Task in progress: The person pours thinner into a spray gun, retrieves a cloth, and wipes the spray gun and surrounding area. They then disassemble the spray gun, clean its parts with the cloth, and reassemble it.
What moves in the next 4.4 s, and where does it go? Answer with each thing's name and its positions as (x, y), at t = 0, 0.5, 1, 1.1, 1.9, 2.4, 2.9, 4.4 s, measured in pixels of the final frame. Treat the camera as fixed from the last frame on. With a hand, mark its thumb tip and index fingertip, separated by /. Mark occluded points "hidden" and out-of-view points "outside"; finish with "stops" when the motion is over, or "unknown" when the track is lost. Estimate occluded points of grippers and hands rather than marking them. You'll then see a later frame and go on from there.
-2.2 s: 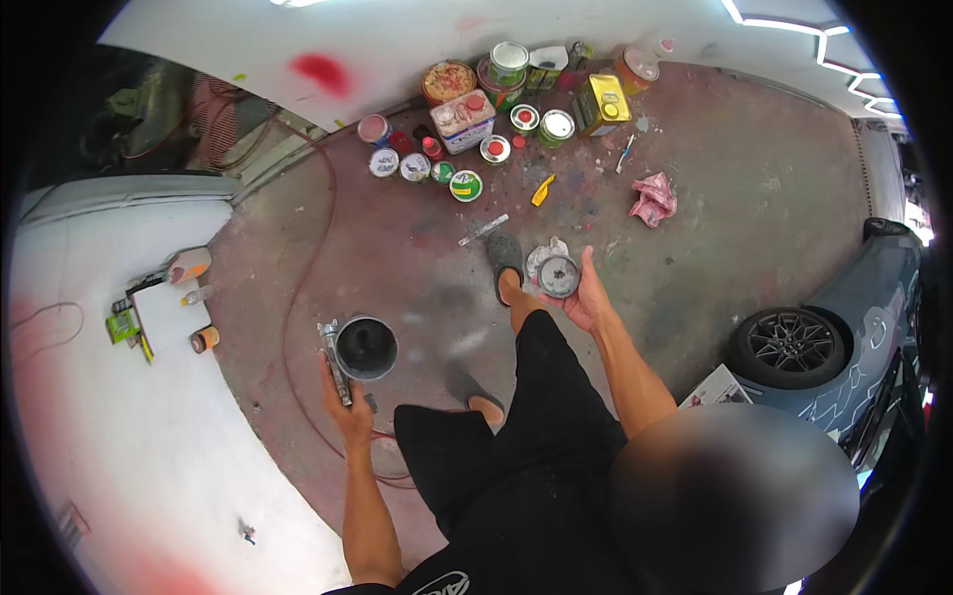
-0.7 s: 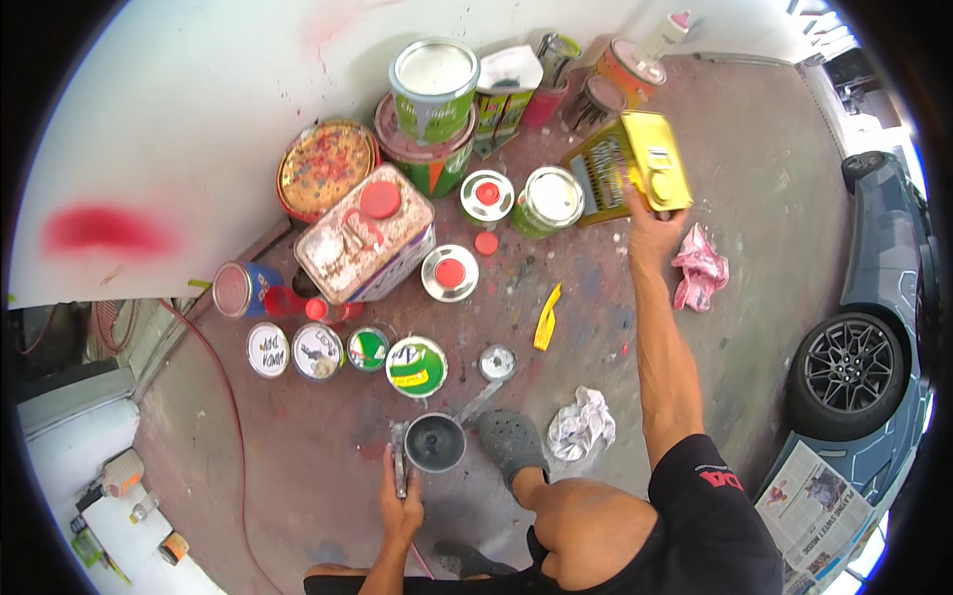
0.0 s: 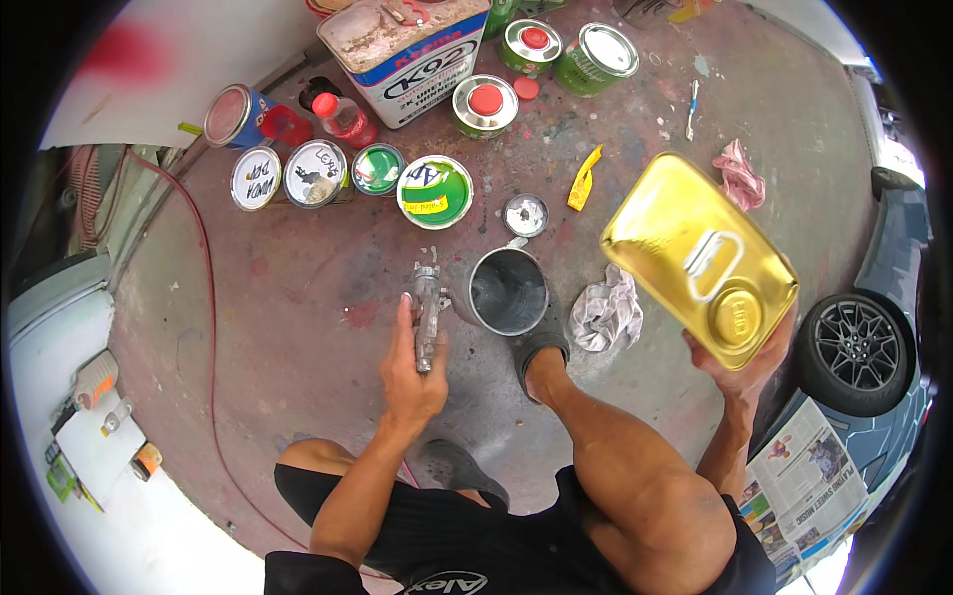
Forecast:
metal spray gun with paint cup: (479, 296) (476, 306) (476, 308) (476, 309) (452, 300) (372, 282) (371, 289) outside
yellow rectangular thinner can: (698, 260) (633, 295) (626, 286) (627, 285) (615, 290) (704, 167) (694, 105) hidden
left hand: (440, 337)/(403, 297) (439, 353)/(398, 310) (438, 353)/(400, 309) (439, 353)/(401, 309) (425, 344)/(391, 307) (367, 330)/(336, 314) (374, 338)/(323, 327) outside
right hand: (691, 333)/(771, 264) (649, 350)/(725, 297) (645, 349)/(704, 311) (645, 346)/(702, 311) (629, 343)/(701, 275) (697, 199)/(743, 195) (691, 124)/(733, 134) outside

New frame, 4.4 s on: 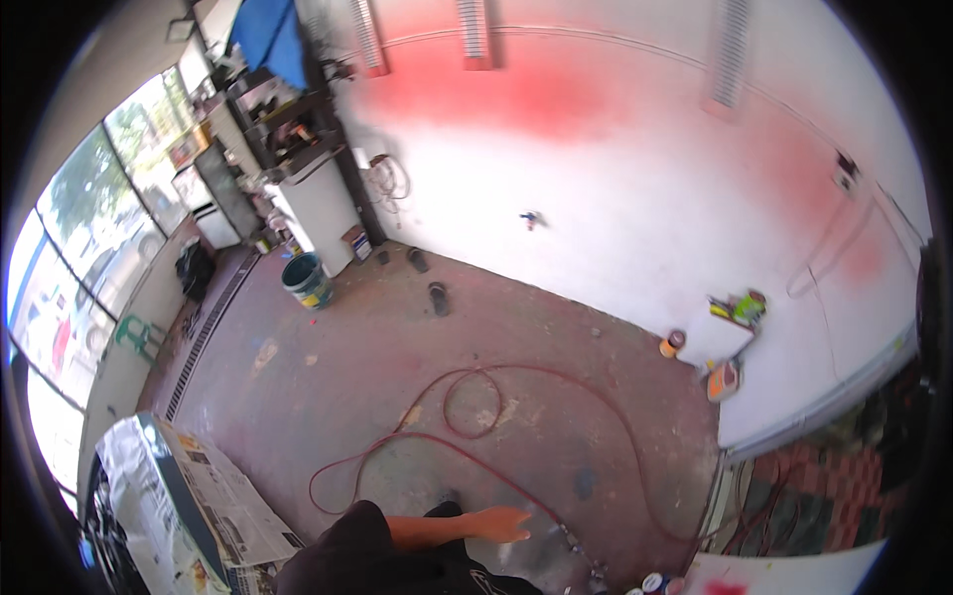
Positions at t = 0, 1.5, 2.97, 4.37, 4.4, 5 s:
black plastic bag: hidden hidden (199, 122) (236, 91) (233, 92) (253, 82)
left hand: (526, 537)/(528, 516) (255, 294)/(259, 301) (188, 234)/(189, 237) (223, 126)/(226, 114) stops
right hand: (608, 585)/(602, 589) (357, 280)/(355, 283) (203, 123)/(202, 121) (246, 97)/(250, 94) (243, 100)/(246, 96) (263, 98)/(269, 93)

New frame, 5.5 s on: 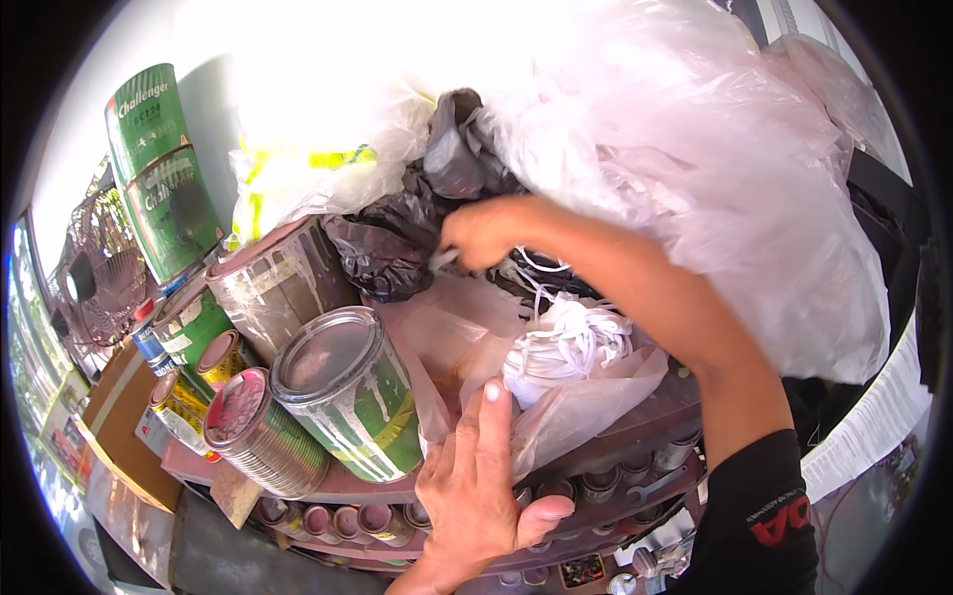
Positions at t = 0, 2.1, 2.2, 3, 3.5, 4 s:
clean white cloth: (442, 259) (374, 177) (373, 172) (432, 163) (457, 128) (476, 202)
left hand: (585, 502)/(493, 381) (323, 123)/(300, 90) (323, 101)/(299, 76) (414, 60)/(369, 73) (264, 115)/(277, 117) (281, 67)/(263, 77)
right hand: (464, 269)/(459, 264) (506, 330)/(535, 262) (493, 289)/(533, 272) (451, 87)/(434, 91) (615, 11)/(588, 13) (798, 225)/(733, 246)

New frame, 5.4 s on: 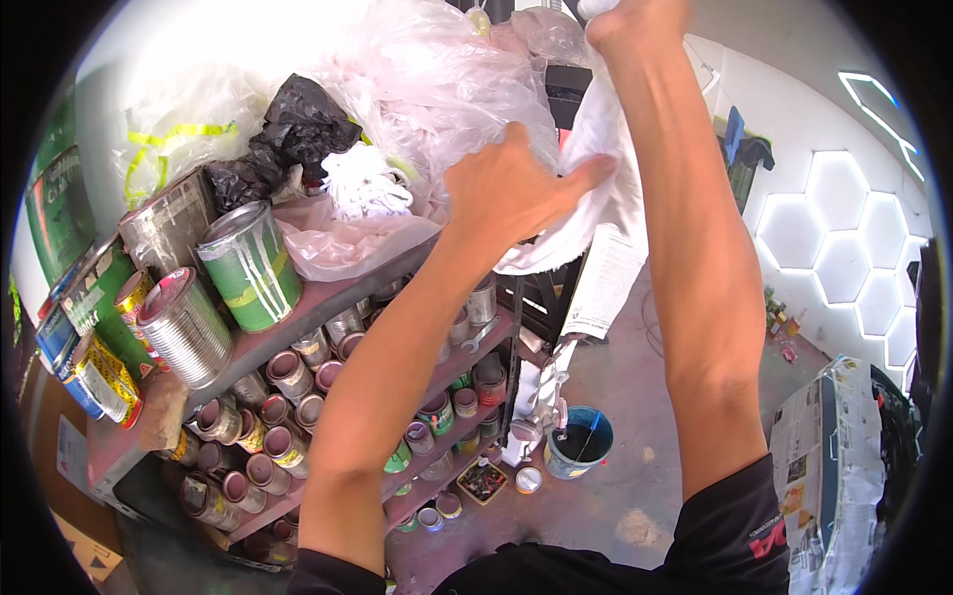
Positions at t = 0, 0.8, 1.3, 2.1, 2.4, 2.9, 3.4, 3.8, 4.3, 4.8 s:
clean white cloth: (599, 171) (607, 402) (651, 464) (641, 457) (713, 428) (750, 348) (762, 321) (779, 305) (787, 297) (790, 297)
left hand: (575, 155)/(522, 167) (403, 520)/(394, 499) unknown
right hand: outside (774, 171)/(785, 175) (615, 436)/(621, 442) (648, 461)/(640, 462) (739, 417)/(730, 412) (759, 349)/(750, 347) (768, 315)/(763, 320) (783, 303)/(782, 305) (792, 296)/(791, 298) (794, 297)/(794, 300)

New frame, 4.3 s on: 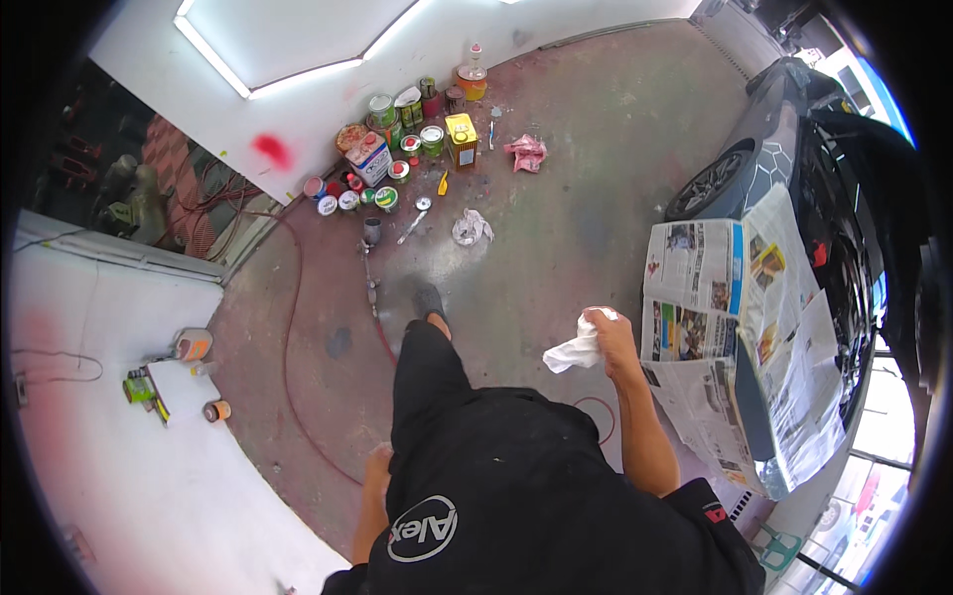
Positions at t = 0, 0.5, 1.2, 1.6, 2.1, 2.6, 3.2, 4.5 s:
yellow rectangular thinner can: (462, 138) (462, 138) (462, 138) (462, 138) (452, 120) (444, 105) (447, 103) (461, 118)
clean white cloth: (578, 347) (552, 267) (553, 192) (549, 180) (521, 175) (515, 152) (505, 163) (452, 128)
pink stained rag: (526, 153) (526, 153) (526, 153) (526, 153) (528, 146) (500, 113) stops
left hand: (391, 455)/(385, 449) (290, 266)/(291, 267) (448, 128)/(410, 135) (473, 130)/(436, 128) (466, 113)/(430, 118) (459, 97)/(425, 105) (423, 154)/(402, 164) (467, 129)/(455, 125)
right hand: (588, 318)/(584, 317) (563, 246)/(562, 243) (550, 175)/(556, 181) (543, 171)/(559, 168) (520, 164)/(521, 167) (514, 145)/(518, 150) (507, 160)/(506, 163) (459, 125)/(451, 129)

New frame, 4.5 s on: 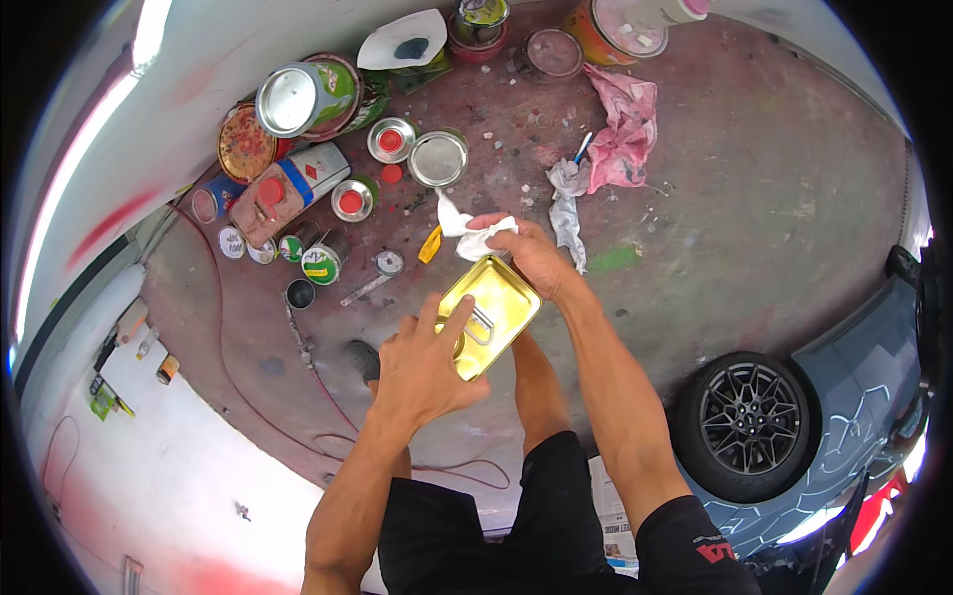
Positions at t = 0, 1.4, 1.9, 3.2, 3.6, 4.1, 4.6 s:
yellow rectangular thinner can: (485, 315) (485, 326) (501, 166) (477, 150) stops
clean white cloth: (474, 232) (469, 251) (632, 158) (308, 436) (313, 394) (349, 375) (349, 383)
left hand: (473, 381)/(465, 304) (470, 369)/(456, 297) (533, 224)/(478, 168) (280, 438)/(313, 421) (287, 429)/(320, 404) (369, 424)/(362, 395) (365, 428)/(351, 398)
right hand: (491, 239)/(472, 226) (469, 242)/(462, 252) (652, 153)/(630, 144) (297, 437)/(306, 421) (304, 403)/(313, 398) (341, 386)/(356, 377) (338, 378)/(347, 381)

